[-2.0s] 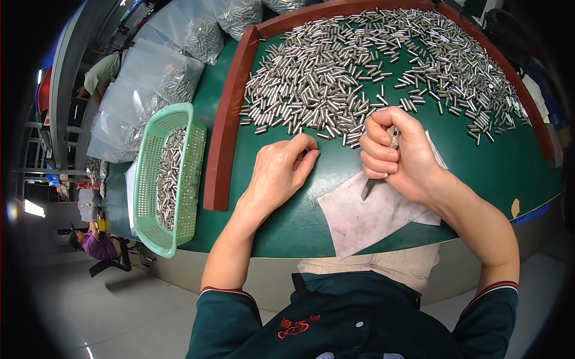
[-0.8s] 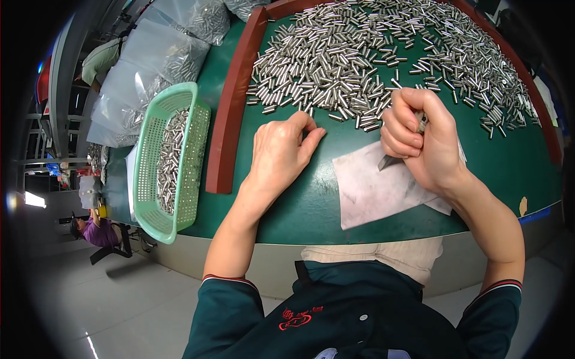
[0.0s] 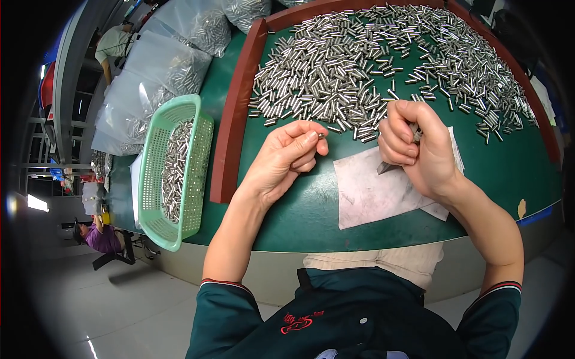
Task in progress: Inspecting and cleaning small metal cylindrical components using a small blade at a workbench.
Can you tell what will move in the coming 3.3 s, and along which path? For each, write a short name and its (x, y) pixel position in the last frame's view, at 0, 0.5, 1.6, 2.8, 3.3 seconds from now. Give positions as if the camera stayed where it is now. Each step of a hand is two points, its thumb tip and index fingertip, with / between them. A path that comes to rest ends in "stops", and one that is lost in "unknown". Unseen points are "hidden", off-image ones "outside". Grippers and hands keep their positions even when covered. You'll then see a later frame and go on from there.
small metal blade tool: (400, 151) hidden (395, 151) (390, 156) (388, 154)
small metal cylinder: (321, 136) (313, 135) (360, 165) (336, 142) hidden
left hand: (312, 133)/(322, 133) (307, 126)/(322, 135) (351, 170)/(345, 171) (330, 141)/(338, 143) (290, 114)/(298, 128)

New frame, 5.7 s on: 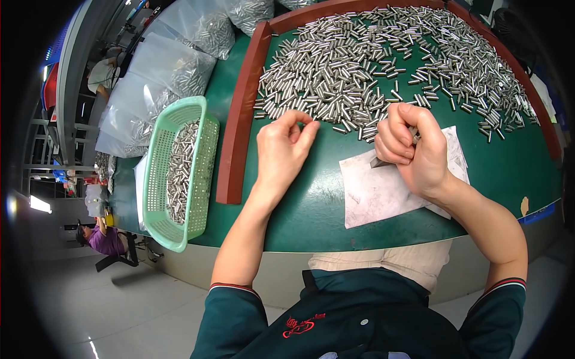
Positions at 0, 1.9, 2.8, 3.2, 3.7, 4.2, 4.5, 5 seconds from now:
small metal blade tool: (394, 151) (395, 147) (397, 153) (398, 155) (398, 158) (399, 155) (410, 141) (408, 139)
small metal cylinder: hidden (329, 134) (363, 169) (364, 169) (364, 171) (365, 168) (349, 160) (349, 156)
left hand: (312, 127)/(302, 125) (325, 130)/(336, 133) (354, 174)/(347, 174) (354, 174)/(346, 175) (355, 174)/(347, 177) (354, 171)/(346, 173) (340, 155)/(344, 155) (348, 164)/(345, 154)
right hand: (398, 107)/(411, 142) (400, 103)/(411, 137) (406, 112)/(415, 147) (408, 109)/(413, 148) (398, 118)/(407, 155) (403, 113)/(413, 147) (420, 92)/(432, 130) (414, 94)/(425, 125)

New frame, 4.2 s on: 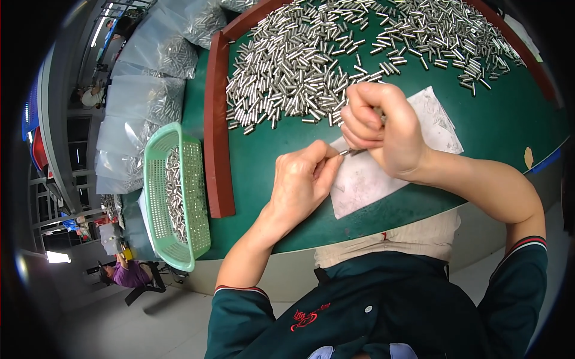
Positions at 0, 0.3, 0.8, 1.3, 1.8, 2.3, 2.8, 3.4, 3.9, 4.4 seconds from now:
small metal blade tool: (367, 135) (378, 116) (376, 114) (390, 87) (391, 92) (387, 98) (387, 99) (387, 101) (384, 107) (379, 130)
stained white cloth: (368, 177) (368, 177) (368, 177) (376, 165) (372, 177) stops
small metal cylinder: (344, 153) (321, 150) (325, 144) (288, 152) hidden hidden hidden hidden hidden hidden
small metal cylinder: hidden hidden hidden hidden hidden (336, 120) (326, 117) (334, 120) (345, 151) (347, 154)
small metal cylinder: hidden hidden hidden hidden hidden hidden (319, 115) hidden hidden (348, 159)
left hand: (334, 159)/(325, 163) (311, 147)/(316, 146) (327, 153)/(321, 144) (269, 121)/(280, 141) (344, 130)/(336, 124) (334, 126)/(326, 125) (319, 115)/(329, 114) (332, 126)/(335, 118) (344, 158)/(337, 149) (344, 167)/(335, 161)
right hand: (361, 88)/(382, 122) (376, 60)/(400, 97) (370, 64)/(391, 95) (390, 34)/(407, 68) (385, 39)/(406, 73) (380, 44)/(401, 79) (381, 46)/(402, 78) (380, 49)/(401, 81) (374, 55)/(400, 88) (371, 76)/(391, 118)

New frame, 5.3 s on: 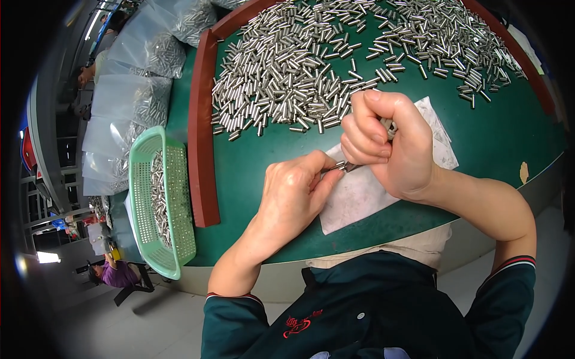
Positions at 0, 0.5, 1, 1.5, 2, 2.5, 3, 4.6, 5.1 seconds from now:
small metal blade tool: (370, 148) (368, 150) (367, 148) (361, 157) (369, 153) (369, 145) (367, 147) hidden (365, 147)

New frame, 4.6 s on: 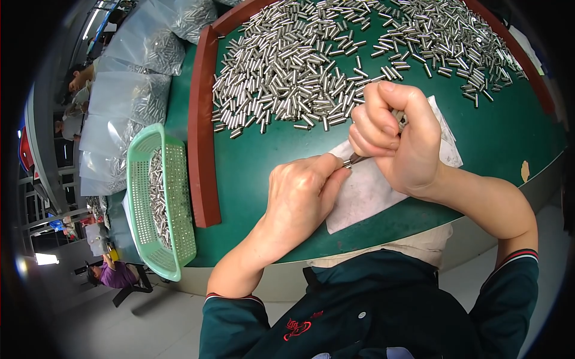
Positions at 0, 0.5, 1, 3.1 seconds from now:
small metal cylinder: hidden (346, 164) (344, 159) (301, 127)

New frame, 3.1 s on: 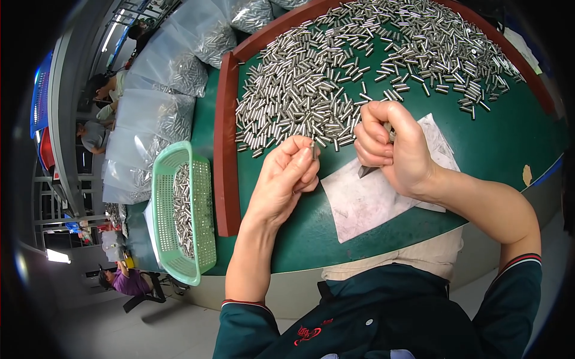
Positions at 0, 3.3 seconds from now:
left hand: (308, 149)/(314, 153) (339, 185)/(332, 182)

